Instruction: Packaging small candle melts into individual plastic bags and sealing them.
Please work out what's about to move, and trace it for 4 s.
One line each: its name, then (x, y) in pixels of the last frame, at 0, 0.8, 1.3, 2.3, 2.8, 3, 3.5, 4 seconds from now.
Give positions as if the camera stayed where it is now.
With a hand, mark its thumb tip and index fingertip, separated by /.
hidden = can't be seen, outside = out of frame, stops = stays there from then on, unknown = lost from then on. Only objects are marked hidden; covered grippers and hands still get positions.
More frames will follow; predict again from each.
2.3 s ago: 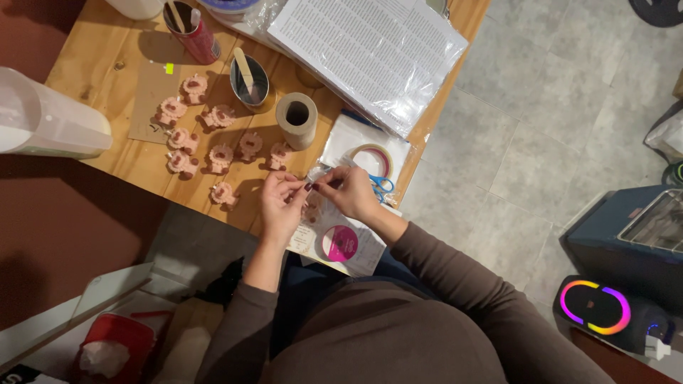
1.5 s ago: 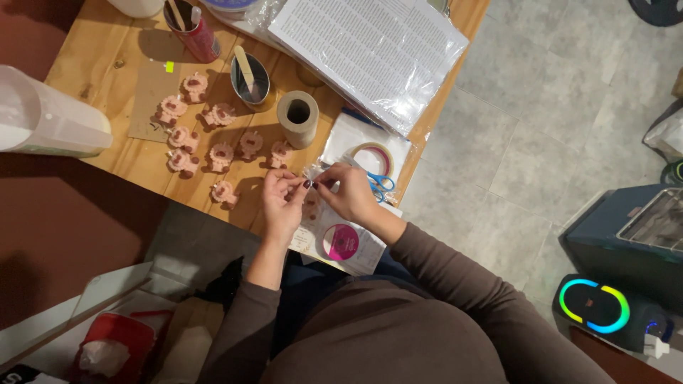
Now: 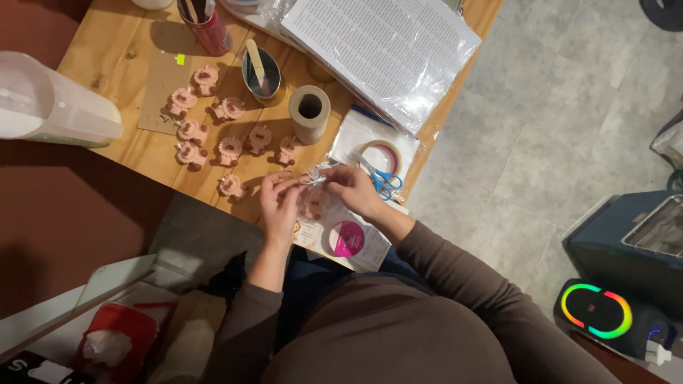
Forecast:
left hand: (296, 185)/(286, 176) (305, 191)/(289, 183) (306, 194)/(287, 183) (306, 198)/(287, 176) (311, 191)/(300, 171) stops
right hand: (328, 186)/(320, 176) (318, 185)/(316, 184) (319, 189)/(320, 182) (322, 185)/(323, 184) (327, 187)/(326, 183) (327, 191)/(327, 188) (330, 195)/(334, 196) (330, 184)/(328, 177)

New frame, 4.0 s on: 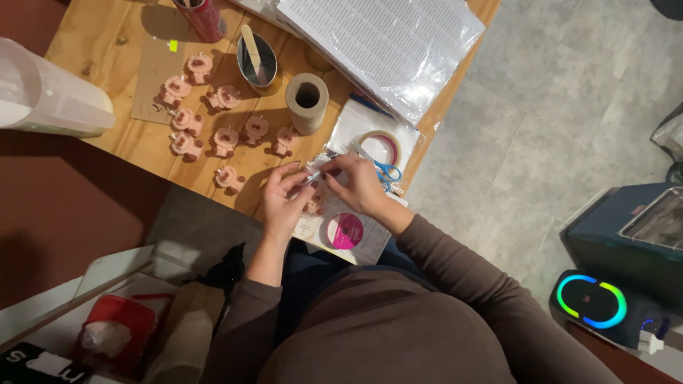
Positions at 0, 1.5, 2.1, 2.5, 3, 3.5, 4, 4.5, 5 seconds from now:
pink candle in clear plastic bag: (313, 198) (312, 198) (313, 199) (313, 201) (311, 202) (311, 199) (311, 194) (334, 187) (356, 194)
left hand: (311, 187)/(297, 166) (309, 187)/(296, 164) (307, 187)/(294, 169) (309, 186)/(294, 169) (308, 187)/(291, 175) (299, 186)/(289, 169) (301, 185)/(295, 157) (314, 174)/(303, 151) (334, 187)/(323, 168)
right hand: (329, 177)/(326, 171) (327, 183)/(323, 175) (325, 183)/(327, 178) (326, 185)/(329, 180) (327, 186)/(328, 178) (325, 183)/(324, 178) (325, 183)/(320, 167) (339, 173)/(342, 173) (347, 215)/(356, 217)

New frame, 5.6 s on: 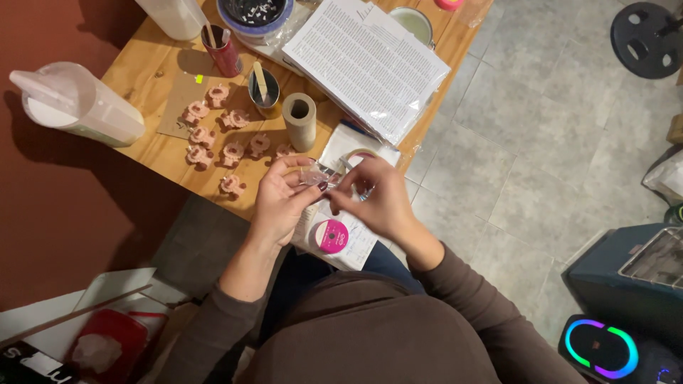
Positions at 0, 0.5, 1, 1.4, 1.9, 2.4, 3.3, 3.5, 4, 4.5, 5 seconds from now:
pink candle in clear plastic bag: (329, 186) (331, 195) (320, 198) (319, 202) (321, 203) (320, 202) (325, 201) stops
left hand: (319, 188)/(310, 161) (319, 186)/(310, 159) (318, 188)/(315, 167) (320, 196)/(318, 167) (322, 197)/(323, 166) (316, 196)/(314, 189) (321, 194)/(320, 187) stops
right hand: (332, 195)/(344, 196) (341, 187)/(347, 192) (330, 192)/(334, 189) (336, 186)/(330, 180) (331, 192)/(330, 185) (331, 186)/(327, 179) (333, 186)/(330, 178) (333, 185)/(329, 179) (334, 187)/(327, 177) (334, 184)/(334, 179) (333, 182)/(335, 178)

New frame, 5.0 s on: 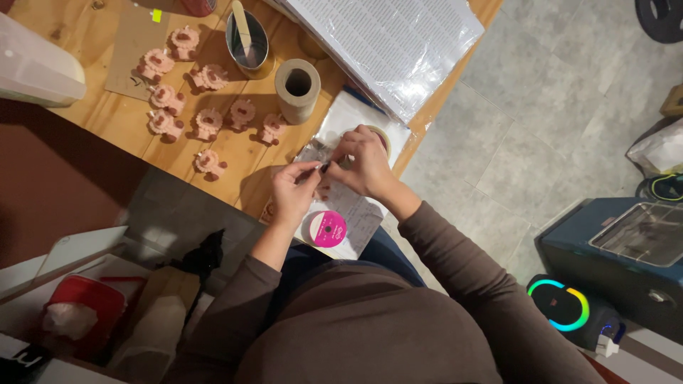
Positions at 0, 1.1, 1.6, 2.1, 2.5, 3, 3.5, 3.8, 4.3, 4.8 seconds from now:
pink candle in clear plastic bag: (322, 185) (322, 183) (326, 177) (325, 169) (332, 167) (323, 166) (329, 168) stops
blue-handled scissors: hidden hidden hidden (369, 170) (372, 165) (364, 197) (345, 194) stops
left hand: (319, 171)/(319, 165) (315, 166)/(315, 165) (318, 166)/(312, 152) (315, 164)/(306, 146) (311, 160)/(301, 148) (310, 167)/(298, 149) (322, 175)/(307, 159) stops
right hand: (334, 168)/(337, 162) (336, 167)/(331, 162) (333, 166)/(335, 163) (372, 144)/(375, 138) (380, 177)/(387, 171) (370, 210)/(363, 216) (348, 212)/(347, 219) (344, 215)/(348, 224) (347, 212)/(349, 218) (342, 213)/(345, 218)

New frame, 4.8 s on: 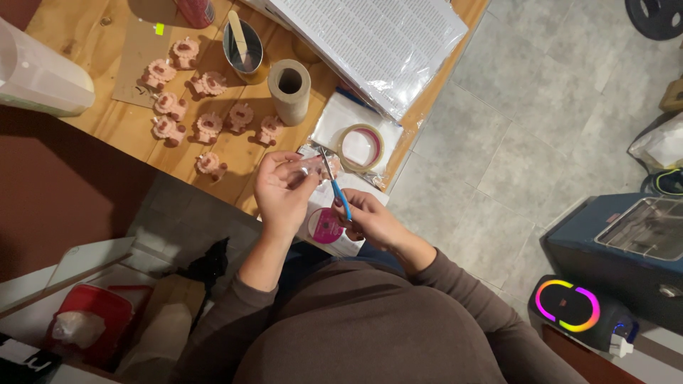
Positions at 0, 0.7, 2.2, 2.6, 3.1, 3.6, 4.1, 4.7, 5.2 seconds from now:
pink candle in clear plastic bag: (322, 167) (322, 169) (312, 178) stops
blue-handled scissors: (336, 187) (336, 187) (367, 133) stops
black wick trimmer: hidden hidden hidden (394, 51) (412, 71) (427, 88) (440, 103) (385, 214) (378, 213)
printed papers in plastic sleeve: (369, 33) (369, 33) (374, 2) outside outside (358, 22) stops
left hand: (315, 172)/(299, 158) (315, 172)/(300, 159) (300, 178)/(285, 167) (302, 180)/(286, 167) (303, 178)/(288, 166) (304, 178)/(289, 164) (304, 173)/(288, 159) (315, 183)/(298, 163) (317, 188)/(297, 166)
right hand: (336, 206)/(340, 212) (339, 203)/(338, 210) (374, 107)/(394, 64) (435, 55)/(431, 39) (378, 93)/(373, 77) (409, 96)/(418, 79) (449, 120)/(461, 118) (425, 244)/(414, 251) (422, 249)/(409, 248)

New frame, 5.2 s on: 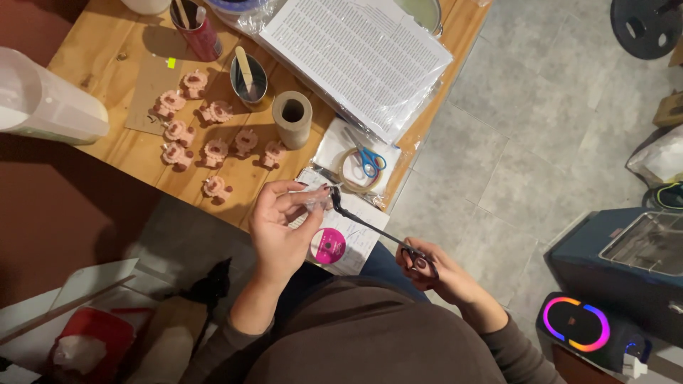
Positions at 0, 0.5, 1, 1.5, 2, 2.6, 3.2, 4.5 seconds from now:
pink candle in clear plastic bag: (320, 198) (320, 198) (318, 199) (315, 198) (320, 199) (326, 215) (322, 196) (320, 197)
black wick trimmer: (379, 231) (378, 229) (373, 232) (367, 163) (333, 139) stops
left hand: (320, 207)/(302, 187) (321, 208)/(304, 185) (316, 205)/(300, 184) (301, 197)/(287, 176) (294, 186)/(300, 179) (306, 192)/(310, 186) (313, 177)/(314, 171) (313, 176)/(314, 168)
right hand: (421, 265)/(410, 265) (414, 259)/(403, 265) (404, 258)/(408, 271) (380, 190)/(394, 191) (343, 181)/(339, 171) (329, 198)/(335, 193) (327, 174)/(327, 175) (327, 175)/(324, 171)

